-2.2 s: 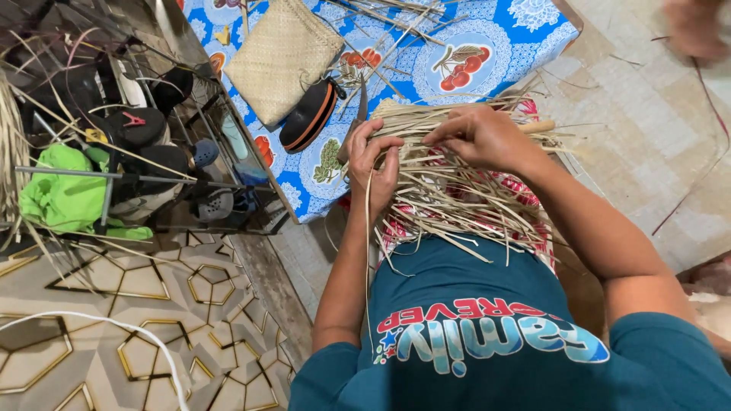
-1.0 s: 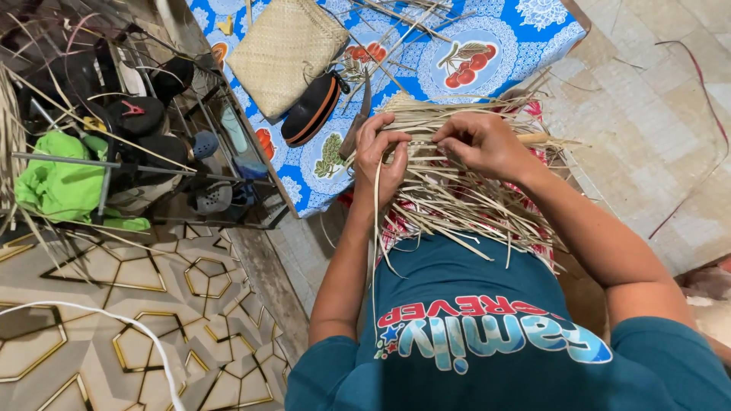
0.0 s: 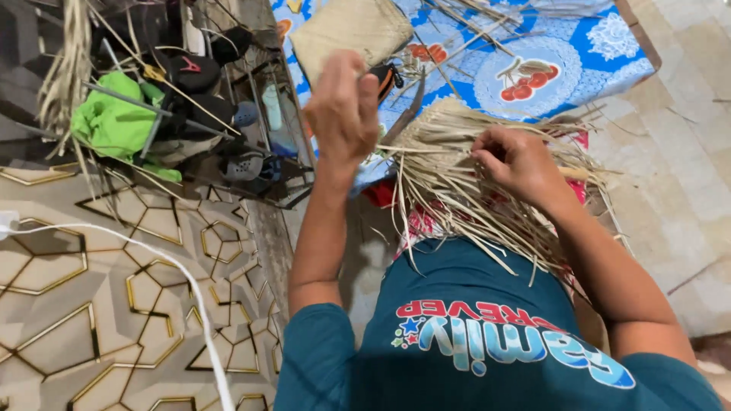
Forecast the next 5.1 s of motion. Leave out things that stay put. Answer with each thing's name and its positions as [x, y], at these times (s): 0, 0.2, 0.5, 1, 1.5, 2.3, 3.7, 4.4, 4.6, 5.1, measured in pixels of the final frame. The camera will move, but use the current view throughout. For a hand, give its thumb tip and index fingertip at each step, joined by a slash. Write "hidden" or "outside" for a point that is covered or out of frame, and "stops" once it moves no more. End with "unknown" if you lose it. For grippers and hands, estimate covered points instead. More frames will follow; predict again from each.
partly woven straw basket with loose strands: [448, 148] [448, 142] [452, 144] [451, 146] [450, 147] [453, 147] [445, 153] [437, 150] stops
awl with wooden handle: [571, 175] [564, 166] [568, 167] [561, 170] [560, 171] [561, 172] [576, 168] [586, 161] [589, 159] [588, 152]
left hand: [365, 78]/[367, 70] [424, 129]/[415, 140] [423, 147]/[441, 149] [430, 147]/[435, 143] [434, 147]/[437, 144] [444, 147]/[451, 139] [438, 156]/[428, 121] [424, 139]/[422, 119] [421, 135]/[420, 121] [423, 126]/[419, 122]
right hand: [478, 158]/[475, 155] [468, 155]/[469, 146] [472, 154]/[474, 147] [471, 157]/[471, 153] [470, 156]/[472, 153] [470, 162]/[472, 158] [492, 169]/[472, 159] [566, 151]/[577, 151] [630, 117]/[624, 136] [507, 158]/[507, 160]

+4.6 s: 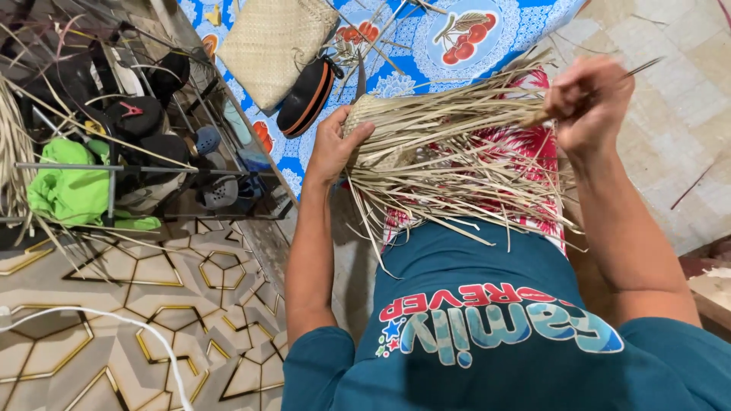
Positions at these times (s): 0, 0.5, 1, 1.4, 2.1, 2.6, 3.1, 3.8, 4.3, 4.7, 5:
partly woven straw basket with loose strands: [391, 137] [387, 139] [385, 139] [384, 142] [394, 133] [394, 132] [395, 120] [388, 111] [375, 101] [378, 108] [374, 123]
awl with wooden handle: [541, 118] [543, 108] [544, 100] [545, 95] hidden hidden hidden hidden hidden [455, 66] hidden
left hand: [372, 128]/[369, 113] [371, 119]/[367, 115] [365, 124]/[363, 115] [371, 124]/[366, 117] [371, 94]/[370, 98] [360, 88]/[364, 97] [329, 96]/[355, 109] [342, 85]/[347, 120] [313, 120]/[322, 107] [333, 129]/[329, 111] [335, 123]/[333, 108]
right hand: [574, 66]/[571, 88] [464, 132]/[465, 134] [511, 115]/[515, 116] [523, 115]/[528, 113] [496, 127]/[463, 115] [454, 183]/[416, 170] [448, 107]/[442, 89] [407, 95]/[423, 91] [407, 81]/[418, 79] [426, 82]/[433, 64] [406, 110]/[394, 98]

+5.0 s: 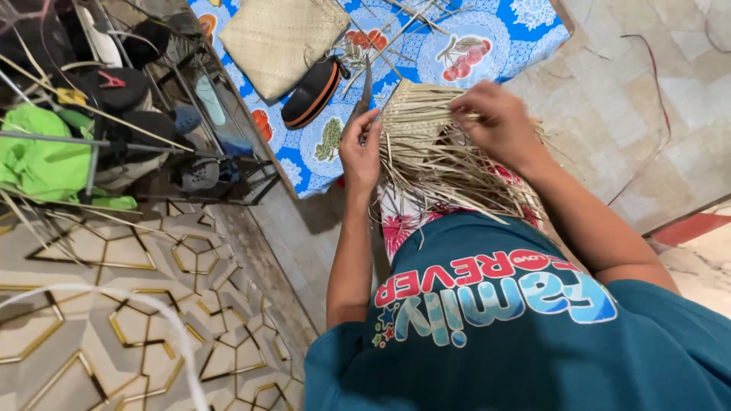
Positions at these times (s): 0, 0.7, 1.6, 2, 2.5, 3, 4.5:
partly woven straw basket with loose strands: [420, 128] [395, 144] [389, 135] [397, 133] [400, 128] [395, 128] [395, 132]
knife with dark handle: [363, 100] [363, 100] [363, 100] [363, 100] [345, 115] [353, 119] [353, 120]
awl with wooden handle: hidden hidden [462, 120] [484, 136] [486, 124] [480, 125] [479, 98]
left hand: [379, 124]/[378, 109] [360, 140]/[360, 124] [358, 142]/[355, 124] [338, 110]/[339, 103] [352, 112]/[343, 102] [351, 126]/[358, 113] [379, 128]/[375, 137]
right hand: [453, 120]/[448, 108] [400, 146]/[402, 134] [393, 138]/[398, 136] [417, 151]/[415, 141] [418, 133]/[417, 126] [416, 137]/[409, 129] [402, 122]/[405, 118]

